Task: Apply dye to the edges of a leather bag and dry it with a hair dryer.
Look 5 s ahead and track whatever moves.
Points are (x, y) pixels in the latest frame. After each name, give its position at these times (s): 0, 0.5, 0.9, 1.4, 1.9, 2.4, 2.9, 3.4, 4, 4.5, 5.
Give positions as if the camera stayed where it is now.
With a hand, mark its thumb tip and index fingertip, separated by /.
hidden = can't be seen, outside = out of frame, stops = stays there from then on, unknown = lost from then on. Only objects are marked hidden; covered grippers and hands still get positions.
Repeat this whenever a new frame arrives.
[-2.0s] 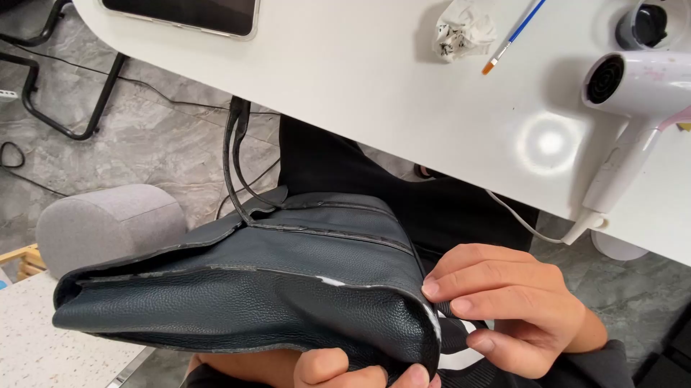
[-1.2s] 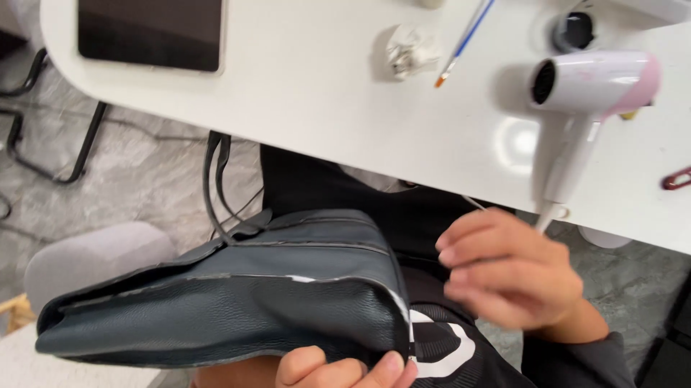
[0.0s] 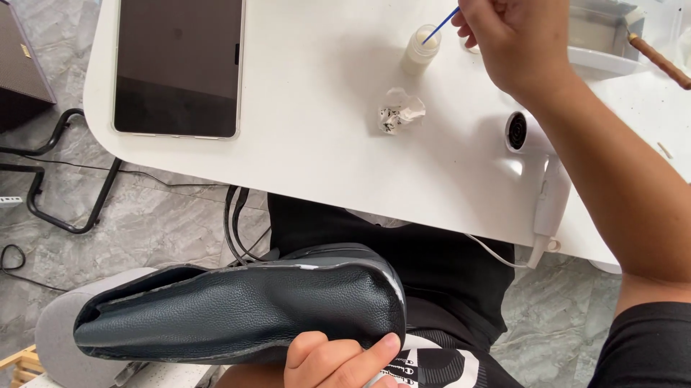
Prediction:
dark leather handbag: (248, 308) (243, 309) (235, 317) stops
blue paintbrush: (459, 9) (460, 3) (481, 0) (531, 220) (484, 243) (480, 252) (476, 255) (473, 261) stops
left hand: (398, 373)/(386, 370) (397, 351)/(394, 356) (394, 353)/(390, 358) (391, 369)/(399, 366) (384, 374)/(380, 381) (383, 369)/(379, 376) (384, 369)/(381, 370) (384, 371)/(382, 372) (382, 374)/(382, 373) (382, 370)/(381, 373) (386, 375)/(381, 373)
right hand: outside/(461, 9) outside outside (585, 184)/(549, 197) (504, 235)/(491, 244) (502, 250)/(489, 256) (500, 255)/(487, 260) (498, 258)/(487, 261) (498, 255)/(487, 263) (495, 252)/(483, 254) (499, 255)/(484, 259)

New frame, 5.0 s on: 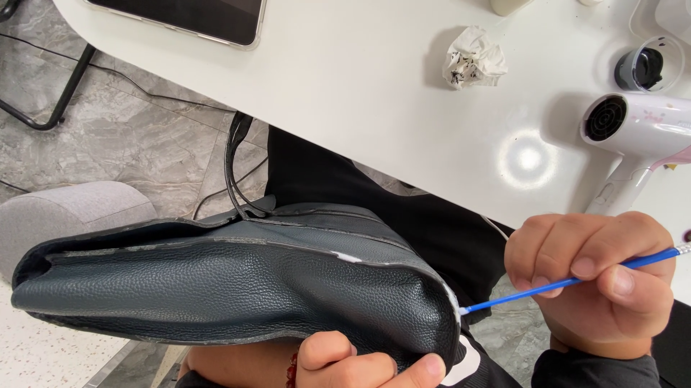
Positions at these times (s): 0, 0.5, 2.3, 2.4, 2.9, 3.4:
blue paintbrush: (588, 276) (590, 273) (589, 254) (589, 263) (589, 258) (587, 251)
right hand: (611, 277)/(582, 276) (608, 275)/(578, 277) (604, 254)/(575, 256) (604, 260)/(574, 261) (604, 256)/(577, 255) (598, 251)/(573, 252)

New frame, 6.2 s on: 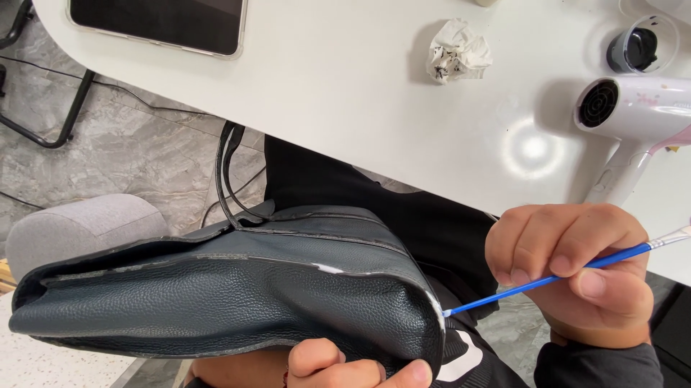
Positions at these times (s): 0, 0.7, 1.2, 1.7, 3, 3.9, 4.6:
dark leather handbag: (246, 287) (276, 284) (274, 294) (270, 299) (261, 304) stops
blue paintbrush: (583, 267) (557, 324) (548, 346) (538, 347) stops
left hand: (418, 387)/(419, 372) outside outside outside outside outside outside
right hand: (581, 281)/(564, 274) (545, 329)/(541, 319) (539, 346)/(540, 337) (536, 353)/(536, 338) (539, 351)/(537, 340) (537, 345)/(539, 338) (535, 343)/(540, 335)

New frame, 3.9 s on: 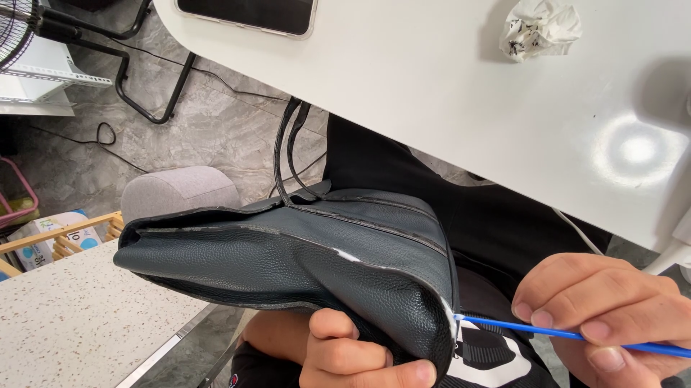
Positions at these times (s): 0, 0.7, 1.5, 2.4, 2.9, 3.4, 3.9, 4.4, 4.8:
blue paintbrush: (594, 338) (595, 337) (596, 348) (601, 339) (605, 322) (606, 317) (588, 287) (565, 295) (573, 296)
left hand: (407, 383)/(421, 372) (409, 383)/(422, 372) (408, 385)/(421, 371) outside/(424, 374) (412, 387)/(424, 374) (411, 387)/(424, 376) (418, 379)/(425, 375) (424, 378)/(427, 373) (418, 383)/(423, 376)
right hand: (594, 338)/(597, 331) (592, 336)/(599, 328) (598, 355)/(601, 342) (610, 339)/(595, 319) (597, 322)/(584, 308) (604, 313)/(587, 307) (585, 282)/(564, 285) (570, 300)/(555, 290) (578, 301)/(562, 289)

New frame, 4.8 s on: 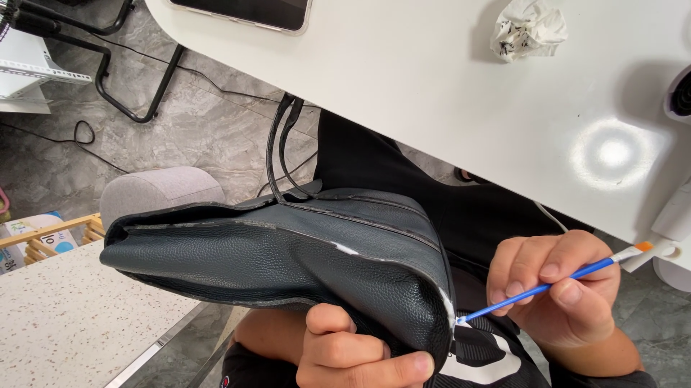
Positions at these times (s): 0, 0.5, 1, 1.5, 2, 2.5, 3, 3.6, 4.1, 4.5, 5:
dark leather handbag: (302, 259) (303, 258) (302, 259) (303, 259) (305, 260) (304, 261) (302, 262) (302, 263) (302, 265) (304, 264) (295, 271)
blue paintbrush: (559, 282) (570, 289) (570, 288) (579, 298) (584, 303) (590, 297) (591, 296) (593, 295) (587, 287) (586, 287) (641, 295)
left hand: (415, 372)/(419, 365) (417, 370)/(421, 364) (413, 373)/(419, 366) (414, 375)/(422, 367) (420, 365)/(424, 363) (420, 367)/(423, 362) (414, 372)/(418, 370) (414, 374)/(418, 369) (412, 378)/(420, 373) (415, 379)/(423, 372) (427, 368)/(422, 379)
right hand: (564, 287)/(549, 276) (563, 294)/(552, 287) (564, 292)/(554, 285) (570, 301)/(558, 293) (571, 305)/(563, 296) (578, 298)/(567, 290) (574, 295)/(568, 288) (577, 296)/(569, 290) (576, 288)/(566, 280) (574, 288)/(567, 279) (650, 295)/(630, 281)

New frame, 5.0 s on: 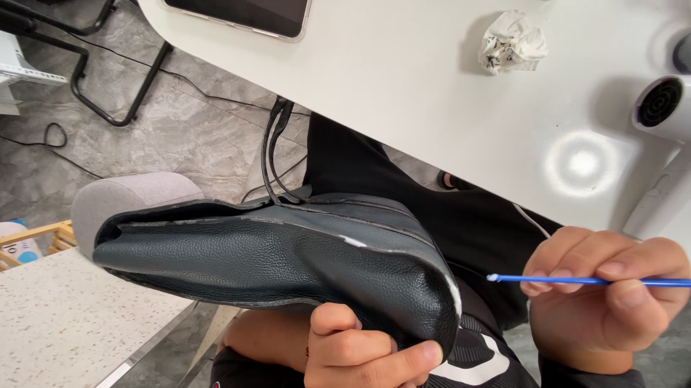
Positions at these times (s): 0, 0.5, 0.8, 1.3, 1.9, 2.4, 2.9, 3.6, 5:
dark leather handbag: (292, 261) (260, 273) (260, 273) (270, 271) (274, 270) (275, 269) (274, 269) (257, 268) (256, 261)
blue paintbrush: (615, 281) (642, 273) (666, 317) (618, 323) (644, 315) (608, 287) (605, 275) (645, 52) outside
left hand: (424, 353)/(418, 365) (433, 375)/(426, 372) (427, 376)/(428, 363) (420, 353)/(427, 359) (424, 355)/(431, 354) (417, 345)/(434, 337) (425, 351)/(437, 337) (420, 365)/(421, 357) (421, 361)/(411, 374)
right hand: (623, 281)/(606, 269) outside/(644, 263) outside/(676, 298) (631, 327)/(617, 304) outside/(647, 297) (628, 292)/(615, 268) (654, 275)/(608, 256) (690, 62)/(655, 73) outside

